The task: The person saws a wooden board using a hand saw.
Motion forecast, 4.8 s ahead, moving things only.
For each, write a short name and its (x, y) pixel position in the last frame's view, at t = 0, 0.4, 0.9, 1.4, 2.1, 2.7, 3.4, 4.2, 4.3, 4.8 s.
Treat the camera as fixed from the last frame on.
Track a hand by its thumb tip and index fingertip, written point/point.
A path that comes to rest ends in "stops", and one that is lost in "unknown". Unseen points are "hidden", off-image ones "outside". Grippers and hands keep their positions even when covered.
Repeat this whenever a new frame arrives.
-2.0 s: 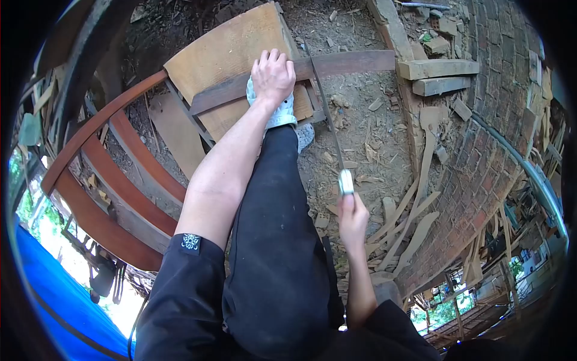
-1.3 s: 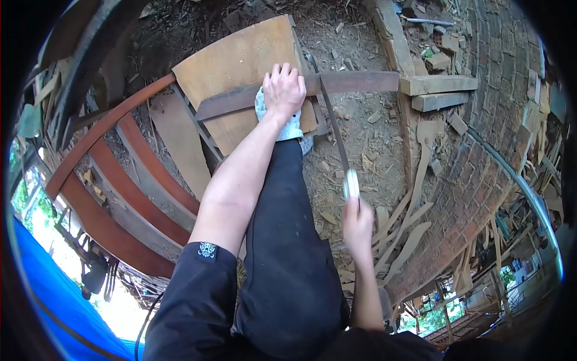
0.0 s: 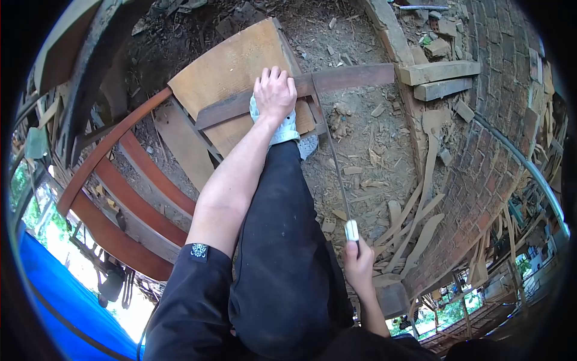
hand saw: (343, 194) (334, 167) (334, 179) (337, 169) (323, 123) (340, 189) (325, 120) (322, 108) (328, 147) (352, 132)
dark wooden board: (288, 88) (292, 88) (291, 88) (289, 87) (288, 88) (292, 87) (294, 87) (293, 87) (293, 88) (252, 102)
right hand: (343, 229)/(344, 233) (336, 211)/(336, 212) (335, 221)/(334, 226) (336, 212)/(333, 216) (324, 148)/(323, 158) (341, 236)/(338, 233) (324, 151)/(324, 161) (325, 129)/(323, 148) (331, 178)/(330, 187) (348, 155)/(343, 167)

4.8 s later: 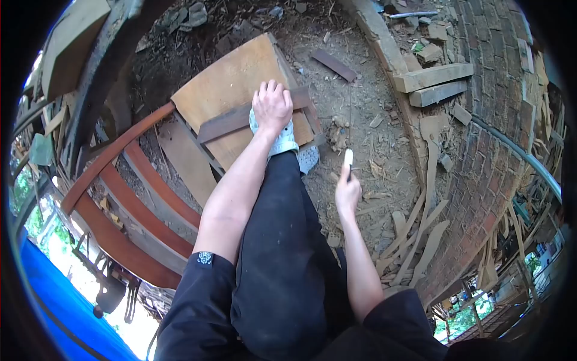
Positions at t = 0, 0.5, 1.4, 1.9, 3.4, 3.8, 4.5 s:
hand saw: (349, 140) (360, 166) (373, 149) (241, 88) hidden hidden hidden
dark wooden board: (251, 115) (255, 120) (279, 125) (230, 263) hidden hidden hidden
left hand: (285, 90)/(282, 93) (297, 102)/(295, 89) (282, 138)/(265, 118) (243, 279)/(218, 247) unknown
right hand: (346, 162)/(342, 175) (360, 189)/(351, 205) (356, 194)/(366, 197) (263, 151)/(278, 142) unknown

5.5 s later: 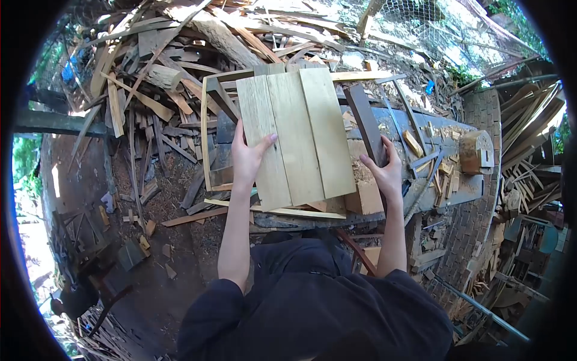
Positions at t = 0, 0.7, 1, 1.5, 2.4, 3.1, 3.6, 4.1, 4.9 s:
dark wooden board: (368, 129) (349, 120) (347, 121) (345, 122) (338, 122) (319, 108) (300, 97) (292, 95) (285, 97)
pale three-plank panel: (296, 137) (296, 137) (295, 138) (294, 138) (289, 146) (289, 143) (290, 145) (286, 130) (284, 131)
left hand: (276, 135)/(256, 114) (282, 139)/(250, 114) (282, 139)/(249, 112) (281, 140)/(244, 113) (279, 150)/(240, 127) (278, 152)/(239, 125) (278, 152)/(239, 127) (265, 118)/(235, 109) (253, 115)/(235, 108)
right hand: (361, 157)/(380, 136) (339, 132)/(345, 115) (338, 134)/(344, 114) (337, 136)/(343, 114) (336, 149)/(347, 127) (329, 128)/(328, 95) (315, 115)/(305, 80) (308, 112)/(292, 79) (303, 115)/(292, 83)

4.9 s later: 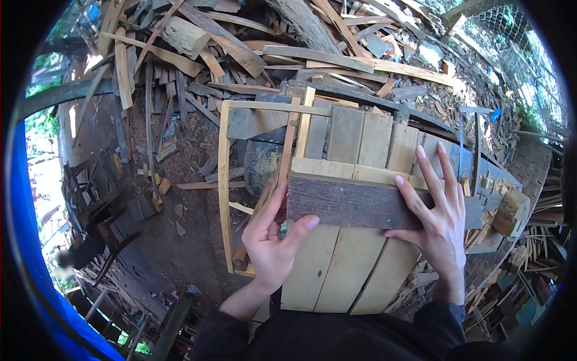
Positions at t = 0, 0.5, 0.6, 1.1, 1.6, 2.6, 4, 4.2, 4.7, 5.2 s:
dark wooden board: (374, 204) (368, 205) (367, 204) (374, 210) (394, 213) (391, 207) (391, 202) (397, 199) (405, 204) (387, 209)
pale three-plank panel: (350, 242) (349, 236) (348, 236) (359, 236) (386, 229) (367, 239) (373, 225) (383, 219) (395, 218) (384, 221)
left hand: (312, 219)/(282, 180) (315, 221)/(284, 178) (315, 219)/(284, 176) (310, 214)/(281, 177) (306, 213)/(277, 174) (317, 225)/(272, 165) (323, 214)/(264, 160) (326, 215)/(264, 161) (323, 212)/(264, 161) (302, 210)/(263, 172)
right hand: (387, 239)/(395, 177) (389, 235)/(392, 179) (388, 234)/(393, 179) (397, 237)/(423, 169) (487, 225)/(504, 222) (461, 220)/(461, 205) (458, 219)/(457, 199) (451, 217)/(450, 198) (447, 216)/(446, 197) (521, 215)/(527, 203)

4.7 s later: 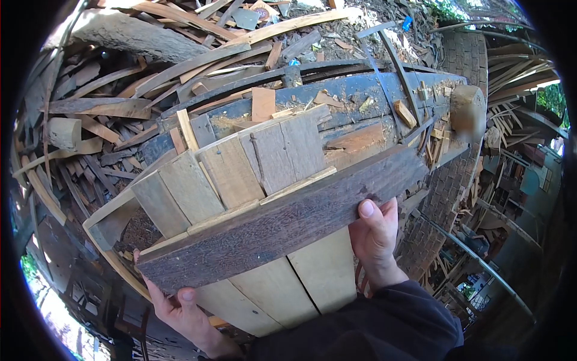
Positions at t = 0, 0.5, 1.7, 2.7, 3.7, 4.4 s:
dark wooden board: (287, 226) (286, 221) (294, 220) (299, 218) (287, 227) (350, 335)
left hand: (188, 292)/(140, 251) (183, 286)/(146, 259) (184, 283)/(143, 252) (183, 283)/(145, 251) (178, 292)/(143, 277) outside/(140, 337)
right hand: (360, 205)/(360, 167) (486, 162)/(490, 133) (361, 195)/(348, 166) (359, 194)/(342, 168) (360, 198)/(347, 170) (437, 302)/(440, 287)

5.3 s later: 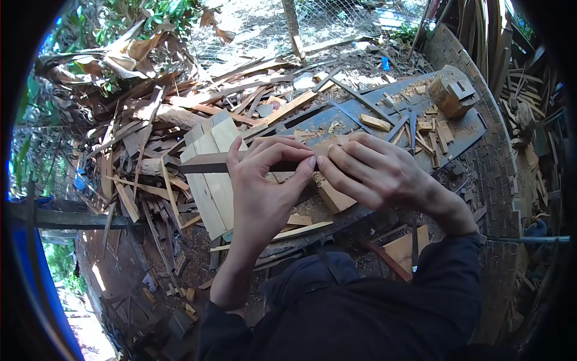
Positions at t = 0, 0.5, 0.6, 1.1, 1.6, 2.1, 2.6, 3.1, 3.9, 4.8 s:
dark wooden board: (279, 163) (309, 195) (312, 197) (327, 199) (336, 204) (340, 262) (341, 337) (372, 355) outside (421, 342)
left hand: (311, 161)/(309, 160) (339, 192)/(337, 189) (340, 194)/(340, 190) (351, 198)/(348, 192) (360, 201)/(355, 197) (363, 261)/(358, 258) (355, 343)/(355, 339) outside/(378, 358) outside/(424, 359) (417, 346)/(414, 345)
right hand: (341, 169)/(331, 156) (367, 198)/(358, 183) (368, 200)/(359, 185) (370, 199)/(369, 187) (379, 208)/(375, 196) (376, 274)/(374, 267) (360, 354)/(362, 350) outside outside (431, 286)/(434, 283)

